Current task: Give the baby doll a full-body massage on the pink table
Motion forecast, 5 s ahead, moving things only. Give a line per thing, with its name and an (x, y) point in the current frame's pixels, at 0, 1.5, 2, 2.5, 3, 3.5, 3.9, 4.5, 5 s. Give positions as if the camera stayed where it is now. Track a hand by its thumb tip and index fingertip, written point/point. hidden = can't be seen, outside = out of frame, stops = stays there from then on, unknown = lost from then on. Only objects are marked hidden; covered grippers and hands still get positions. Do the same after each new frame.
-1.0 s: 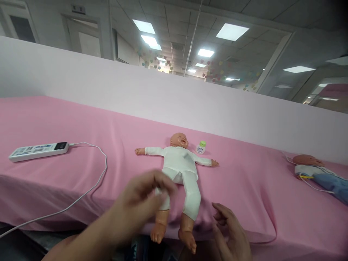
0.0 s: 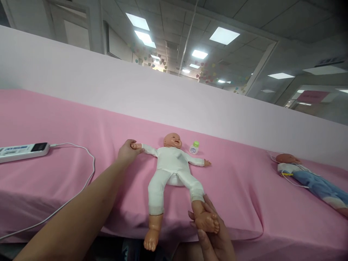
left hand: (143, 149)/(136, 143) (149, 150)/(148, 150) (149, 151)/(146, 141) unknown
right hand: (201, 231)/(206, 204) (196, 241)/(201, 218) unknown

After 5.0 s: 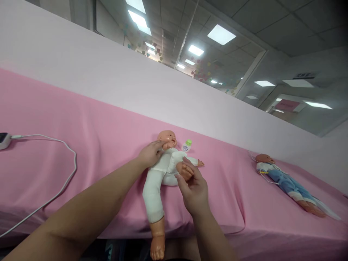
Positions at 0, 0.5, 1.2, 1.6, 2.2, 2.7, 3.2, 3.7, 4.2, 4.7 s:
left hand: (162, 151)/(167, 143) (143, 139)/(138, 140) (163, 153)/(169, 145) (167, 161)/(172, 150) (150, 139)/(148, 140) (154, 142)/(152, 139) (165, 157)/(172, 151) (158, 146)/(159, 141) (147, 143)/(144, 143) (154, 143)/(153, 139)
right hand: (178, 176)/(182, 163) (180, 239)/(180, 220) (185, 197)/(187, 181) (174, 176)/(175, 164) (190, 235)/(192, 217) (184, 238)/(188, 218) (181, 185)/(183, 172) (187, 192)/(191, 178) (189, 243)/(188, 225) (193, 227)/(195, 209)

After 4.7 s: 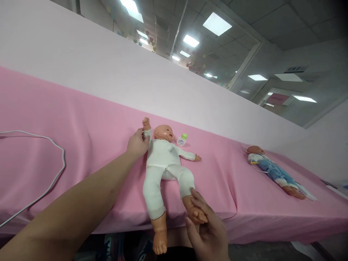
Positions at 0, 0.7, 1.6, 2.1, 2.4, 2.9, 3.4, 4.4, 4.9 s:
left hand: (148, 137)/(147, 134) (161, 149)/(167, 142) (143, 137)/(140, 137) (160, 150)/(167, 144) (162, 154)/(170, 146) (153, 140)/(152, 134) (145, 138)/(142, 137) (160, 151)/(168, 148) (143, 138)/(141, 133)
right hand: (189, 217)/(191, 200) (178, 172)/(183, 158) (180, 230)/(179, 213) (183, 179)/(186, 163) (172, 165)/(175, 153) (189, 205)/(191, 188) (178, 230)/(180, 213) (172, 163)/(175, 152) (189, 197)/(191, 183)

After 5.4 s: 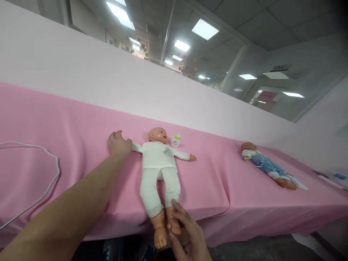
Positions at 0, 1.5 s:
left hand: (129, 139)/(123, 132) (158, 147)/(155, 141)
right hand: (173, 235)/(175, 213) (163, 147)/(166, 146)

